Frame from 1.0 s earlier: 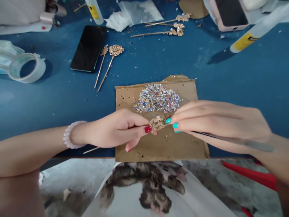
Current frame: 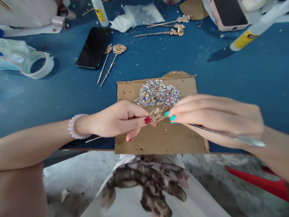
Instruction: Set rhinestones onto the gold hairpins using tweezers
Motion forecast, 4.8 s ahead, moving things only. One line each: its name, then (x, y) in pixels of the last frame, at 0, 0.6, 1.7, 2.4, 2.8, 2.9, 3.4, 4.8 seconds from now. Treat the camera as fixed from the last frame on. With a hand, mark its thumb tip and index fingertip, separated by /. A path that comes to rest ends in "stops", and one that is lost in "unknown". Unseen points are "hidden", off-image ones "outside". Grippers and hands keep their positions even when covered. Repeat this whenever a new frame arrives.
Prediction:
metal tweezers: (214, 131) (217, 131) (212, 137) (210, 136) (209, 138) (210, 138) (208, 142) (201, 139)
right hand: (185, 116)/(176, 122) (182, 119)/(177, 123) (178, 121)/(176, 127) (179, 122)/(175, 122) (177, 123)/(175, 122) (177, 123)/(175, 122) (181, 124)/(173, 124) (179, 124)/(176, 126)

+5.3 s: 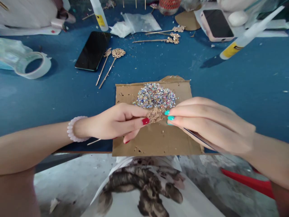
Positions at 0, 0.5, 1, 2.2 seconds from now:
gold hairpin with large filigree head: (153, 116) (154, 116) (154, 117) (154, 124)
metal tweezers: (197, 137) (200, 156) (196, 154) (213, 169)
left hand: (148, 121)/(150, 134) (148, 122)/(141, 134) (149, 122)/(140, 136) (144, 129)/(157, 138)
right hand: (177, 124)/(173, 125) (174, 129)/(174, 128) (174, 128)/(170, 127) (179, 141)/(173, 138)

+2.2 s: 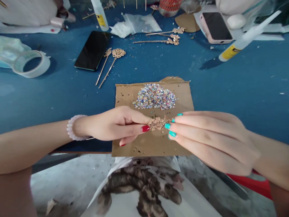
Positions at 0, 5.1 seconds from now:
gold hairpin with large filigree head: (154, 124) (160, 111)
metal tweezers: (212, 170) (188, 96)
right hand: (179, 141)/(173, 139) (176, 95)/(167, 101)

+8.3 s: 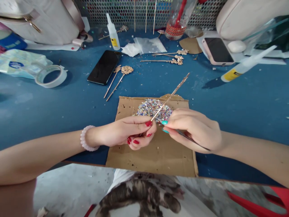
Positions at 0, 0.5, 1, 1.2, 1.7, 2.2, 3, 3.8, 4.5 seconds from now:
gold hairpin with large filigree head: (169, 99) (170, 98) (169, 98) (170, 98) (171, 100) (171, 101) (156, 82) (165, 85) (166, 91)
metal tweezers: (185, 136) (185, 136) (184, 136) (185, 136) (183, 142) (184, 139) (184, 147) (176, 151) (173, 148)
left hand: (152, 125)/(147, 135) (154, 124)/(152, 139) (155, 125)/(152, 140) (156, 125)/(153, 139) (155, 126)/(152, 142) (155, 127)/(153, 142) (152, 116)/(157, 129) (154, 122)/(161, 134) (155, 125)/(160, 136)
right hand: (166, 129)/(167, 131) (168, 128)/(167, 132) (167, 129)/(168, 133) (168, 128)/(169, 133) (164, 131)/(165, 136) (167, 128)/(167, 134) (167, 146)/(167, 145) (160, 150)/(158, 147) (159, 145)/(158, 144)

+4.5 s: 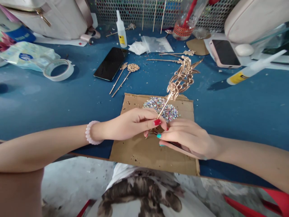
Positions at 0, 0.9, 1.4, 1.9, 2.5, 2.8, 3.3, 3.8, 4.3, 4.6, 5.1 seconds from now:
gold hairpin with large filigree head: (174, 89) (170, 86) (165, 88) (168, 89) (170, 90) (171, 93) (171, 100) (160, 128) (156, 134) stops
metal tweezers: (178, 145) (174, 148) (176, 149) (180, 149) (185, 148) (184, 149) (225, 145) (193, 132) (207, 146) (202, 159) (196, 162)
left hand: (160, 122)/(165, 133) (160, 119)/(161, 128) (157, 119)/(165, 124) (157, 122)/(170, 123) (157, 124)/(170, 125) (157, 125)/(169, 126) (154, 127)/(171, 125) (153, 134)/(160, 131) (153, 136)/(152, 149) (153, 138)/(147, 149) (155, 138)/(138, 144)
right hand: (163, 142)/(162, 141) (159, 145)/(159, 142) (160, 145)/(161, 143) (163, 145)/(163, 143) (167, 144)/(165, 143) (167, 145)/(165, 143) (204, 130)/(192, 130) (175, 125)/(178, 124) (176, 137)/(169, 131) (170, 147)/(171, 147) (169, 146)/(169, 149)

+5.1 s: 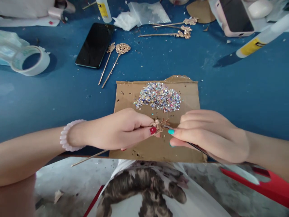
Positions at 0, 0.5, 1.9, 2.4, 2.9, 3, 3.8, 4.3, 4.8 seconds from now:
metal tweezers: (209, 154) (210, 154) (211, 154) (211, 154) (211, 155) (212, 155) (207, 156) (204, 158) (227, 150)

